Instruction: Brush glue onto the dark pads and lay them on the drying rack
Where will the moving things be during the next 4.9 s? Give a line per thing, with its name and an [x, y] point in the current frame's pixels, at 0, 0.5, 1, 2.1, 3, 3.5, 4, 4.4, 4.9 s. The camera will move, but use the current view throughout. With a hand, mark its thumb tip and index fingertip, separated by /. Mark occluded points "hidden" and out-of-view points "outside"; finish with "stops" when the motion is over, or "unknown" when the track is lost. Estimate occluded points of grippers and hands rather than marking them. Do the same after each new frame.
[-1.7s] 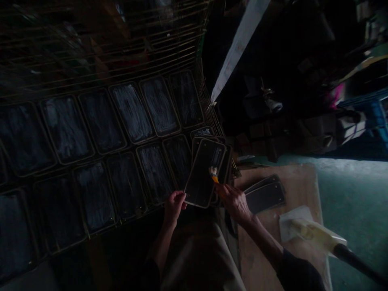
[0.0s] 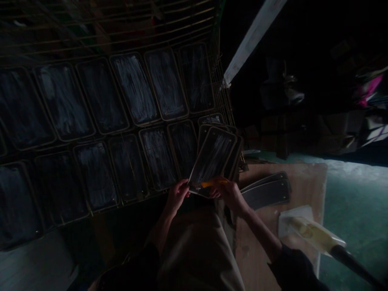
orange-handled glue brush: [208, 184] [207, 179] [229, 137] [216, 171] [207, 202] [218, 202] [238, 166] [235, 161] [218, 164]
right hand: [217, 181]/[211, 182] [217, 178]/[212, 179] [234, 145]/[231, 139] [223, 175]/[218, 170] [218, 214]/[214, 206] [225, 215]/[220, 207] [246, 176]/[242, 169] [242, 170]/[240, 163] [227, 164]/[223, 162]

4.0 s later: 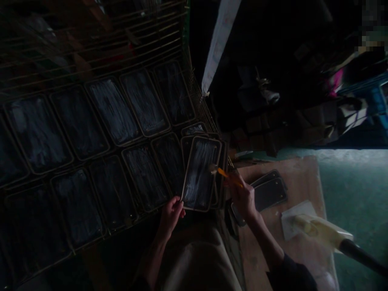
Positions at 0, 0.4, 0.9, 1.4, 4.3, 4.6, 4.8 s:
orange-handled glue brush: [222, 173] [219, 168] [202, 174] [221, 150] [224, 183] [226, 182] [248, 197]
dark rectangular pad: [201, 174] [201, 174] [202, 174] [202, 174] [30, 229] stops
right hand: [231, 183]/[227, 176] [227, 177]/[224, 171] [211, 173]/[208, 172] [227, 158]/[226, 153] [203, 188]/[206, 177] [210, 193]/[211, 180] [230, 213]/[227, 198]

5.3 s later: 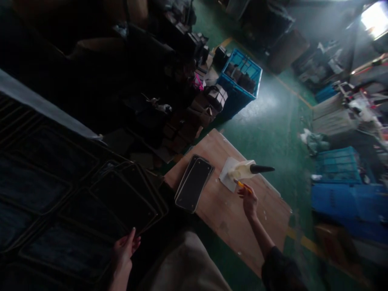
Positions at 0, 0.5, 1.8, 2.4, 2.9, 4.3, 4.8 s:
orange-handled glue brush: [242, 186] [242, 176] [244, 179] [242, 181] [243, 184] [108, 184] [131, 229]
left hand: [139, 227]/[132, 234] [141, 230]/[135, 233] [140, 230]/[134, 232] [140, 230]/[133, 232] [140, 228]/[131, 232] [129, 231]/[128, 230] [125, 233]/[125, 235]
right hand: [245, 187]/[243, 184] [242, 174]/[239, 175] [251, 179]/[250, 181] [248, 186]/[249, 184] [249, 189]/[248, 187] [113, 192]/[111, 188] [139, 229]/[135, 230]

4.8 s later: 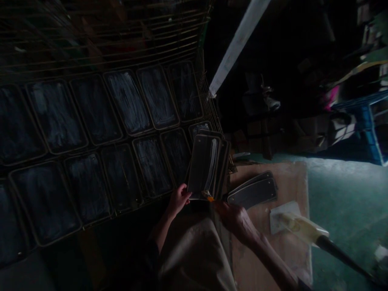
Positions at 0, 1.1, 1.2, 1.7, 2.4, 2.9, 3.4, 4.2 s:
orange-handled glue brush: [212, 200] [206, 162] [207, 149] [196, 175] [199, 199] [220, 173] [214, 162] [213, 201]
right hand: [221, 208]/[214, 204] [212, 165]/[207, 162] [212, 156]/[209, 150] [204, 185]/[197, 181] [207, 208]/[200, 203] [230, 183]/[225, 176] [220, 168]/[215, 163] [224, 211]/[216, 206]

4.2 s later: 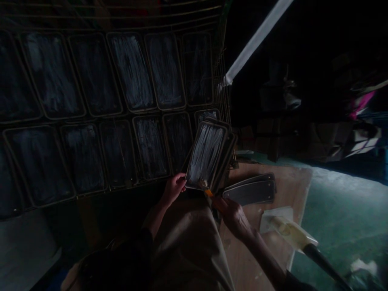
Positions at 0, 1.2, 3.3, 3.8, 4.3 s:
orange-handled glue brush: [209, 193] [221, 161] [229, 165] stops
dark rectangular pad: [207, 156] [207, 155] [120, 158] [99, 158] [83, 157]
left hand: [187, 180]/[187, 176] [189, 181]/[188, 174] [72, 188]/[84, 169] unknown
right hand: [219, 206]/[212, 200] [225, 177]/[221, 169] [206, 165]/[216, 158] stops

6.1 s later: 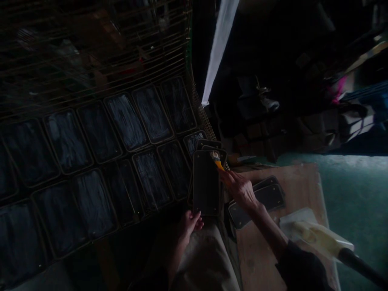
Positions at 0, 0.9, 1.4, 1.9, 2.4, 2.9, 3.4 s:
orange-handled glue brush: [219, 165] [210, 210] [207, 168] [204, 211] [201, 174] [198, 194] [201, 164]
right hand: [222, 180]/[217, 170] [217, 213]/[212, 210] [210, 182]/[206, 174] [210, 218]/[203, 213] [208, 175]/[205, 173] [205, 205]/[197, 200] [206, 178]/[201, 172]

